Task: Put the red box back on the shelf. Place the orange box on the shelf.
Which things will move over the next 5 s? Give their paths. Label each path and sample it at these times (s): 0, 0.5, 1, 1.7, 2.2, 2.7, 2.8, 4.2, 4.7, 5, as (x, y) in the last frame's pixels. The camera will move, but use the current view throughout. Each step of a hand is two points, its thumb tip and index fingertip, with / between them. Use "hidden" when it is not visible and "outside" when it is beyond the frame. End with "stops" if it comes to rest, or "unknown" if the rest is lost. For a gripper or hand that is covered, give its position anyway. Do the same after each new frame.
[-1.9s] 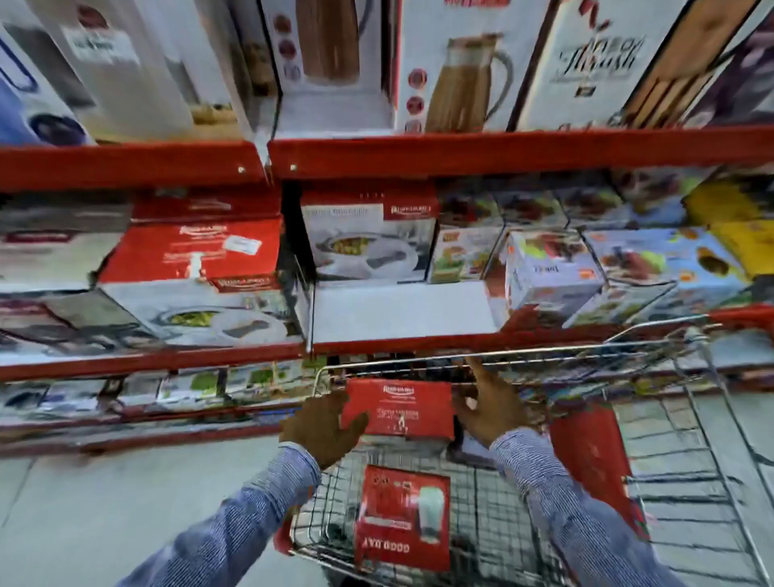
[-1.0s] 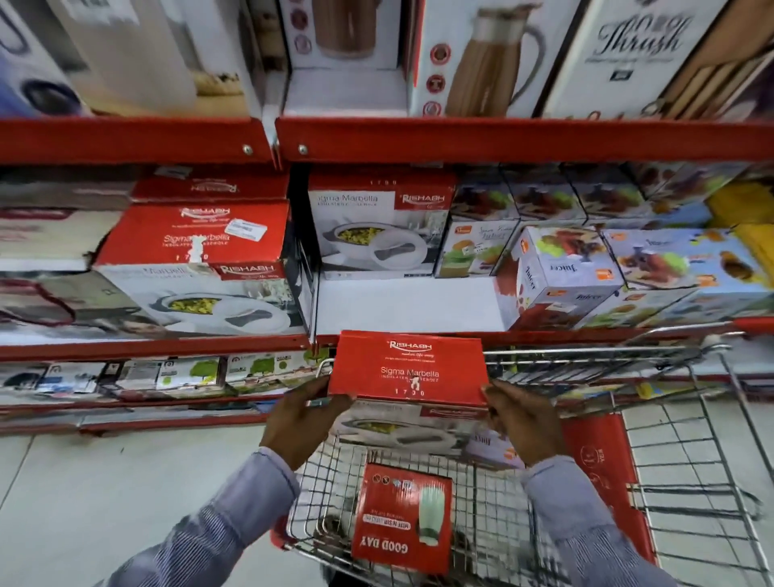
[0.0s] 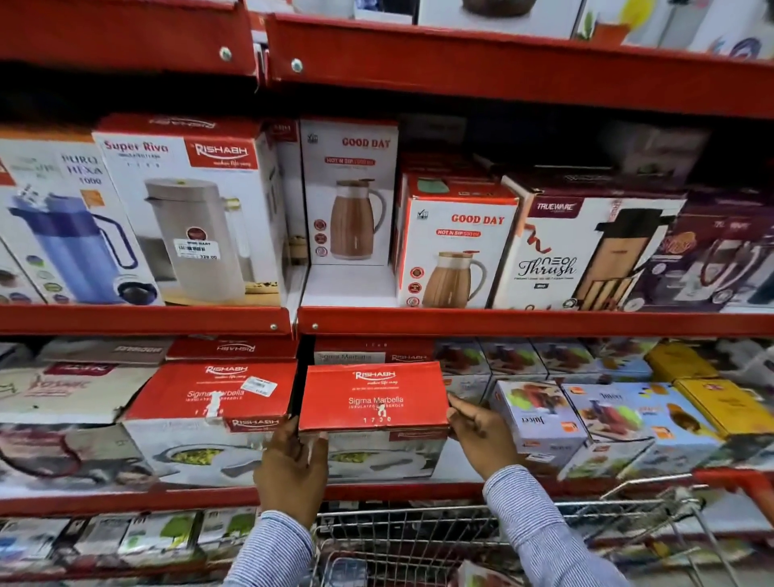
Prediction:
orange-topped Good Day flask box: outside outside outside outside (427, 469) (358, 227) (346, 223) stops
left hand: (321, 438)/(304, 421) (348, 453)/(306, 412) outside outside (374, 463)/(365, 430) (263, 222)/(278, 175) (252, 199)/(265, 157) (344, 193)/(293, 134) (371, 327)/(364, 246) (416, 466)/(418, 395)
right hand: (449, 411)/(445, 394) (439, 431)/(447, 403) outside outside (515, 443)/(512, 395) (475, 208)/(473, 149) (458, 189)/(459, 132) (393, 170)/(398, 141) (425, 300)/(446, 228) (498, 461)/(515, 401)

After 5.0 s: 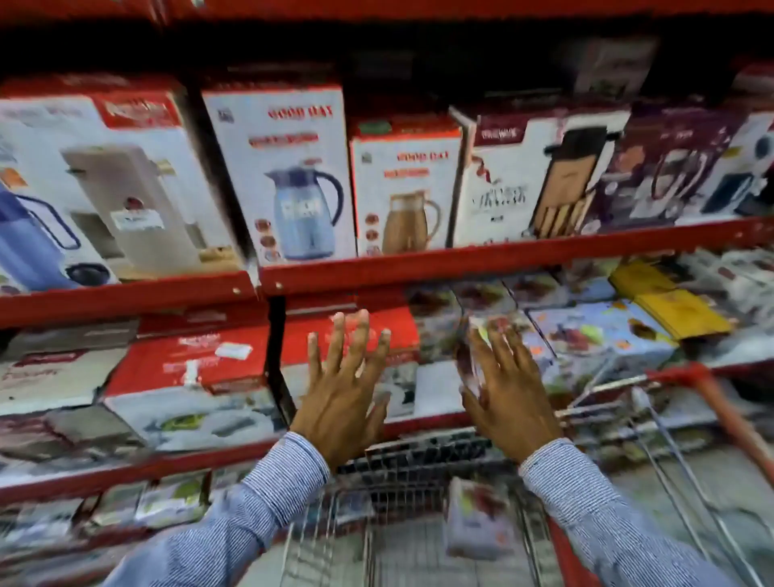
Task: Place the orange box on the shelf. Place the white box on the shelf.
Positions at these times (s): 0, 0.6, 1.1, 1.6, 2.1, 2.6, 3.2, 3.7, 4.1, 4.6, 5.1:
white juicer box: (479, 518) (490, 506) (491, 507) (482, 465) (479, 399) (470, 369) (460, 364) (453, 358) (450, 358) (452, 359) (430, 361)
left hand: (387, 400)/(383, 336) (484, 529)/(464, 515) (484, 535)/(478, 527) (472, 478)/(456, 472) (448, 398)/(436, 390) (445, 376)/(430, 362) (438, 385)/(427, 365) (436, 368)/(432, 371) (433, 364)/(429, 375) (433, 367)/(431, 382) (351, 402)/(349, 398)
right hand: (463, 386)/(476, 330) (520, 524)/(524, 512) (516, 527)/(504, 514) (509, 462)/(503, 441) (508, 380)/(502, 359) (501, 355)/(493, 334) (491, 361)/(483, 343) (475, 380)/(477, 345) (469, 381)/(459, 322) (473, 381)/(461, 318) (434, 384)/(436, 326)

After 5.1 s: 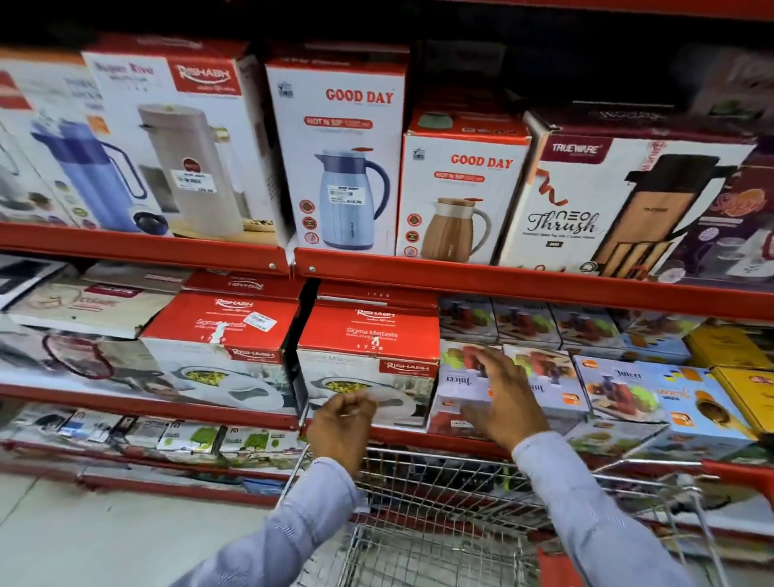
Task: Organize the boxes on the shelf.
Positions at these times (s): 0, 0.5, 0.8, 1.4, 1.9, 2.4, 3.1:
red Rishabh casserole box: (369, 363) (384, 370) (385, 371) (383, 376) (378, 369) stops
orange-topped Good Day flask box: (339, 151) (339, 151) (339, 151) (339, 151) (339, 151) (371, 182) (370, 183)
white juicer box: (462, 385) (484, 383) stops
left hand: (375, 407)/(374, 403) (353, 405)/(323, 384) (352, 408)/(318, 382) (353, 416)/(321, 383) (315, 339)/(313, 319) (348, 239)/(320, 203) (345, 236)/(299, 188)
right hand: (461, 409)/(475, 351) (432, 409)/(454, 375) (439, 415)/(447, 382) (445, 423)/(449, 386) (441, 348)/(445, 313) (404, 166)/(439, 121) (408, 173)/(421, 118)

